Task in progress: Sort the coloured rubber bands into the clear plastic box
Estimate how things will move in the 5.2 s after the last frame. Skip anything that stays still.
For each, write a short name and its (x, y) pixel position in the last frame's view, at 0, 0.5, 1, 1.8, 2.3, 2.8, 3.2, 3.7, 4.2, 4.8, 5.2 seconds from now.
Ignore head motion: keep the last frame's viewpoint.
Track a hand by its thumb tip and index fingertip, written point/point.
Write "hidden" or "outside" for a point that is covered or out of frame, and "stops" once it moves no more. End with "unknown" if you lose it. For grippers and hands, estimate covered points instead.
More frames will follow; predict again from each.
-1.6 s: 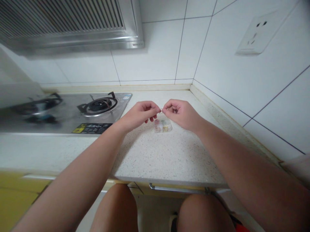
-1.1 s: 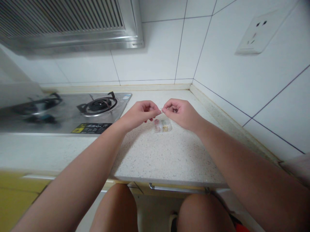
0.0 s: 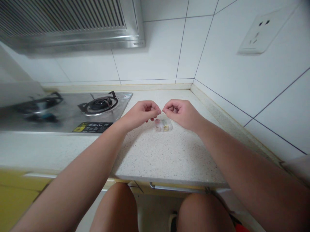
pink rubber band: (162, 111) (162, 111) (162, 110) (161, 117) (157, 124) hidden hidden hidden hidden hidden hidden
pale blue-white rubber band: hidden hidden hidden hidden hidden hidden hidden (129, 119) (130, 111) (160, 111) (161, 112)
left hand: (162, 112)/(159, 114) (161, 112)/(159, 114) (161, 110)/(159, 114) (153, 108)/(152, 111) (150, 111)/(148, 114) (134, 110)/(133, 111) (124, 115)/(125, 115) (124, 120)/(124, 119) (128, 111)/(128, 112) (157, 112)/(156, 112) (158, 113)/(158, 113)
right hand: (163, 111)/(164, 113) (164, 112)/(164, 114) (163, 110)/(164, 113) (162, 117)/(162, 119) (159, 126)/(159, 127) (160, 121)/(162, 123) (167, 116)/(166, 118) (167, 117)/(166, 118) (167, 117)/(166, 118) (163, 113)/(164, 114) (162, 115)/(164, 114)

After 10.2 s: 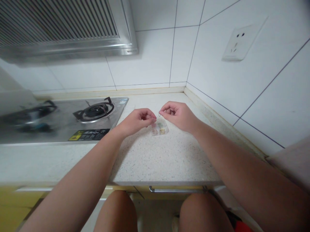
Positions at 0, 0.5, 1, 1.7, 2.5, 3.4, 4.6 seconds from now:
pale blue-white rubber band: (160, 113) (164, 110) (164, 110) (162, 107) (163, 107) (164, 109) (162, 107)

